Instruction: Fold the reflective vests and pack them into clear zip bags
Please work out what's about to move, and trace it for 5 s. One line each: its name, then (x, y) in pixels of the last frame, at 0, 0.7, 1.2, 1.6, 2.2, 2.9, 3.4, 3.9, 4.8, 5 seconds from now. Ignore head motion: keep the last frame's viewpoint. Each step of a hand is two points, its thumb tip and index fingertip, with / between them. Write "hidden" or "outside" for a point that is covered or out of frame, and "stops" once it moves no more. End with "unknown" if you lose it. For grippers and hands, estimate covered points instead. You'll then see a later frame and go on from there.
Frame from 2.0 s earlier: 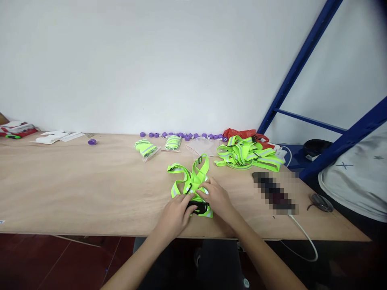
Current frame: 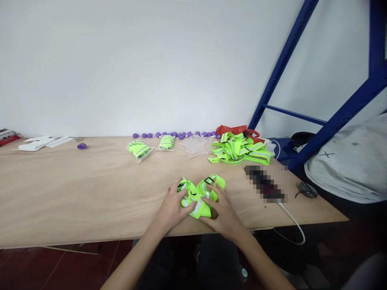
neon yellow reflective vest: (199, 197) (203, 195) (208, 200) (203, 192) (205, 201) (202, 203) (199, 203) (196, 205) (192, 202) (192, 201)
left hand: (195, 202)/(190, 201) (203, 214)/(200, 200) (205, 207)/(207, 201) (203, 191)/(200, 191) (202, 207)/(202, 203) (204, 192)/(205, 184) (198, 184)/(199, 177) (194, 173)/(191, 171) (185, 143)/(186, 143) (179, 141)/(183, 139)
right hand: (202, 217)/(201, 200) (209, 185)/(204, 176) (207, 184)/(200, 189) (207, 202)/(205, 201) (213, 220)/(202, 207) (198, 218)/(196, 190) (197, 218)/(192, 193) (198, 222)/(186, 199) (195, 215)/(188, 198) (195, 215)/(188, 197)

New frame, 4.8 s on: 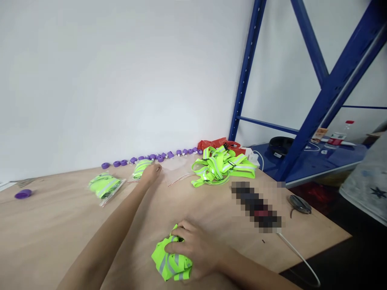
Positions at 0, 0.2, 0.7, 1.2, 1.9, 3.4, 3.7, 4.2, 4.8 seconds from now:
neon yellow reflective vest: (172, 257) (171, 255) (201, 252) (210, 238) (192, 247) (194, 248) (190, 249) (187, 258) outside
clear zip bag: (175, 168) (171, 170) (150, 230) (158, 232) (164, 240) (164, 250) (160, 263) (146, 277) (144, 269)
left hand: (161, 168)/(163, 168) (150, 170)/(156, 166) (158, 266)/(167, 200) (168, 256)/(179, 205) (183, 276)/(194, 223) (190, 259)/(192, 229) (185, 233)/(183, 235) outside/(188, 247) (173, 273)/(183, 247)
right hand: (177, 279)/(166, 251) (176, 280)/(165, 250) (210, 283)/(195, 244) (215, 254)/(203, 228) (195, 270)/(185, 237) (201, 248)/(189, 230) (197, 225)/(191, 218) (194, 240)/(189, 229) (191, 288)/(181, 269)

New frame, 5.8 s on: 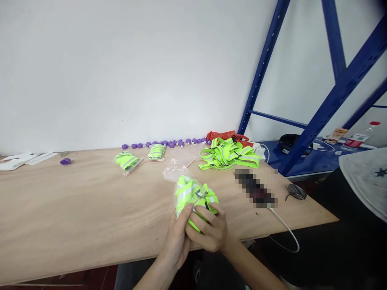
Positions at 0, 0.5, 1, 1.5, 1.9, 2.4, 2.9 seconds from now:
neon yellow reflective vest: (195, 202) (185, 206) (187, 210) (192, 204) (187, 194) (190, 190) (184, 195)
clear zip bag: (184, 186) (170, 183) (178, 183) (184, 180) (177, 174) (183, 176) (173, 178)
left hand: (191, 202)/(195, 197) (181, 201)/(180, 195) (186, 202)/(182, 199) (191, 211)/(185, 191) (190, 192)/(177, 180) (201, 209)/(195, 197) (195, 196)/(189, 189)
right hand: (194, 225)/(185, 226) (197, 215)/(198, 198) (196, 224)/(192, 211) (202, 203)/(201, 192) (195, 201)/(202, 193) (199, 192)/(197, 188) (193, 201)/(193, 193)

